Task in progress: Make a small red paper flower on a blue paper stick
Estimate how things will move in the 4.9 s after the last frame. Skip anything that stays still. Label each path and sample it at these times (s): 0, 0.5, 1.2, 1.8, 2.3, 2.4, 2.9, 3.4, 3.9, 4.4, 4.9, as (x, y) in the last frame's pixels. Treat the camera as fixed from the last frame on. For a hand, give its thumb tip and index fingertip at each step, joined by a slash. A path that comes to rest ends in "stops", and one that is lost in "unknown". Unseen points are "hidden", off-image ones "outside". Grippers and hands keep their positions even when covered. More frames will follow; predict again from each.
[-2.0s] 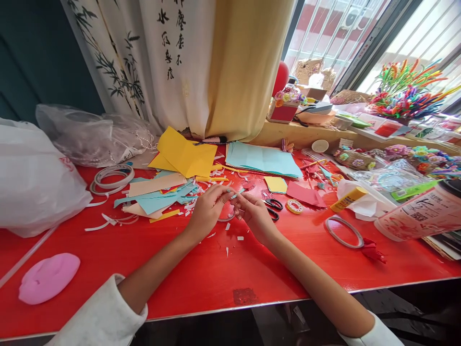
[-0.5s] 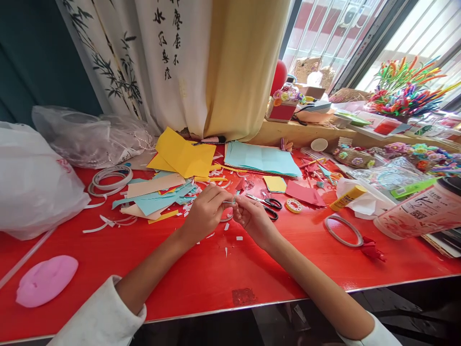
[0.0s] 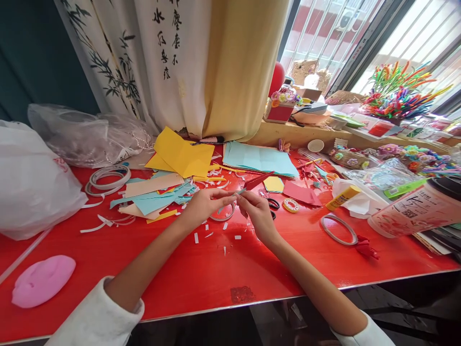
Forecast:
red paper flower with blue stem: (250, 185) (245, 183) (231, 192) (254, 181) (259, 189) (260, 193) (247, 214) (251, 196) (246, 184) (243, 181) (245, 179)
left hand: (235, 196)/(235, 199) (235, 205)/(235, 210) (238, 211)/(237, 216) (239, 202)/(239, 198) (229, 189)/(232, 185) (231, 190)/(230, 186) (227, 194)/(223, 190) (227, 194)/(230, 191) (233, 200)/(240, 194) (228, 200)/(236, 199) (232, 202)/(237, 196)
right hand: (238, 195)/(235, 203) (238, 195)/(231, 199) (231, 204)/(227, 212) (244, 189)/(244, 198) (240, 196)/(240, 198) (237, 199)/(237, 199) (234, 208)/(230, 206) (232, 203)/(232, 204) (239, 193)/(236, 201) (238, 196)/(229, 190) (240, 194)/(234, 188)

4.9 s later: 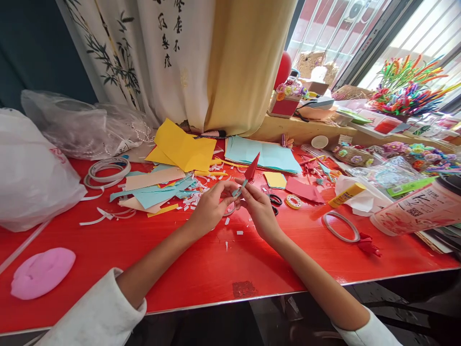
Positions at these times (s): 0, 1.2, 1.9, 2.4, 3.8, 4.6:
red paper flower with blue stem: (249, 174) (277, 173) (272, 173) (264, 159) (257, 165) (258, 178)
thin white tape roll: (227, 207) (231, 191) (246, 185) (231, 180) (246, 202) (237, 186)
left hand: (235, 197)/(240, 191) (226, 193)/(225, 197) (234, 185)/(234, 182) (219, 172)/(219, 177) (240, 191)/(232, 191) (230, 182)/(232, 179)
right hand: (243, 189)/(237, 183) (272, 180)/(265, 176) (266, 176)/(257, 181) (240, 200)/(235, 190) (235, 204)/(239, 200) (243, 193)/(241, 196)

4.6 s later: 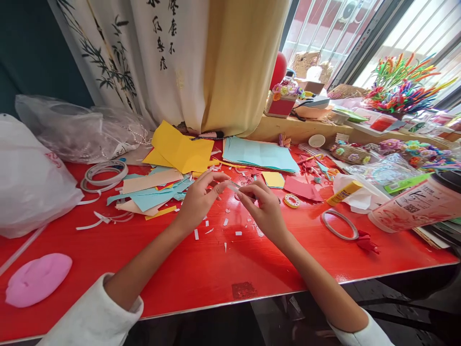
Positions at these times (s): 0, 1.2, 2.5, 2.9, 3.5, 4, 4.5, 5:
red paper flower with blue stem: (254, 179) (245, 201) stops
thin white tape roll: (233, 187) (211, 175) (217, 185) (218, 187) (223, 196) (224, 212) stops
black-handled scissors: hidden (263, 200) (262, 184) (268, 181) (261, 202) (258, 209) stops
left hand: (227, 183)/(229, 180) (225, 181)/(221, 175) (227, 185)/(223, 169) (229, 186)/(225, 169) (232, 195)/(232, 173) (234, 206)/(240, 184) stops
right hand: (240, 194)/(238, 197) (262, 204)/(260, 196) (258, 190)/(258, 179) (261, 186)/(268, 167) (256, 215)/(248, 198) (254, 224)/(245, 208) (254, 226)/(245, 210) (254, 227)/(246, 213)

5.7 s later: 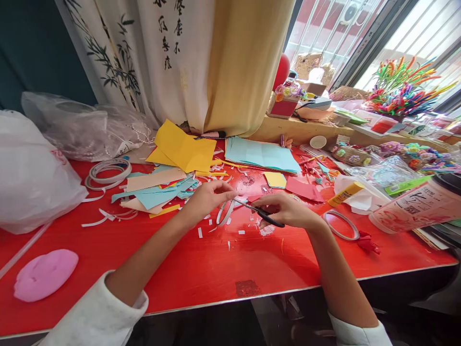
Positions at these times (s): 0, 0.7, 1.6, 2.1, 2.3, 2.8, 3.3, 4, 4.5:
red paper flower with blue stem: (249, 200) (249, 200) (249, 200) (249, 200) (249, 200) (235, 213) (250, 209) (247, 187) (246, 194)
thin white tape roll: (225, 211) (218, 210) (206, 218) stops
black-handled scissors: (259, 211) (255, 212) (248, 222) (244, 226) (243, 237) stops
left hand: (240, 191)/(235, 196) (237, 189)/(232, 195) (215, 166)/(214, 169) (226, 192)/(227, 180) (226, 193)/(229, 180) (227, 185)/(225, 188) (227, 181)/(225, 182) (238, 185)/(236, 184) (236, 182)/(241, 184)
right hand: (257, 228)/(249, 214) (254, 228)/(243, 212) (251, 234)/(239, 223) (253, 234)/(235, 218) (256, 233)/(237, 214) (233, 209)/(232, 202) (253, 220)/(239, 210) (251, 193)/(243, 188) (250, 196)/(241, 191)

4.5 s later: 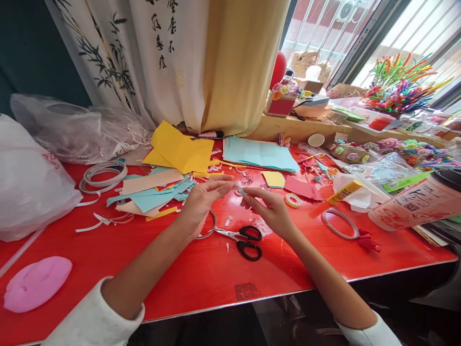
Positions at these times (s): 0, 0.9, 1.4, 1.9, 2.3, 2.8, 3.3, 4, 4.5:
red paper flower with blue stem: (243, 195) (249, 186) (246, 184) (252, 185) (244, 200) (227, 190) (225, 181) (225, 183) (225, 185)
left hand: (233, 184)/(238, 186) (236, 195)/(241, 179) (236, 195)/(241, 181) (234, 186)/(233, 188) (231, 183)/(228, 183) (226, 181)/(225, 174) (216, 174)/(217, 175) stops
right hand: (247, 198)/(239, 193) (243, 195)/(238, 199) (241, 199)/(238, 203) (245, 198)/(244, 194) (248, 190)/(248, 195) (224, 193)/(223, 197) (227, 184)/(220, 181) (227, 187)/(219, 185) (227, 188)/(220, 187)

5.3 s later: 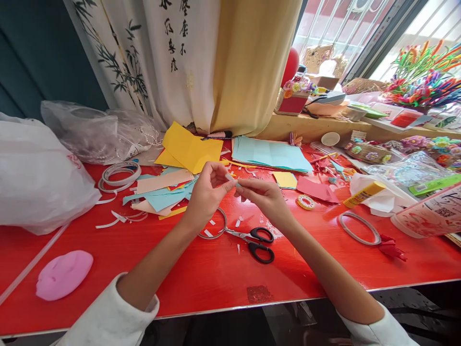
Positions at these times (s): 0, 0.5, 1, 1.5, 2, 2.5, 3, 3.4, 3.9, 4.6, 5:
left hand: (237, 181)/(225, 171) (235, 178)/(230, 174) (236, 180)/(237, 175) (235, 185)/(237, 180) (235, 185)/(238, 181) (234, 185)/(237, 181) (237, 188)/(242, 183) (235, 190)/(241, 186) (235, 190)/(241, 188) (233, 183)/(237, 184) (237, 184)/(242, 181)
right hand: (240, 189)/(231, 187) (238, 190)/(232, 195) (244, 185)/(235, 182) (243, 187)/(236, 189) (244, 188)/(236, 189) (245, 188)/(237, 189) (245, 187)/(240, 193) (244, 188)/(238, 193) (243, 188)/(237, 192) (246, 188)/(238, 190) (249, 187)/(241, 189)

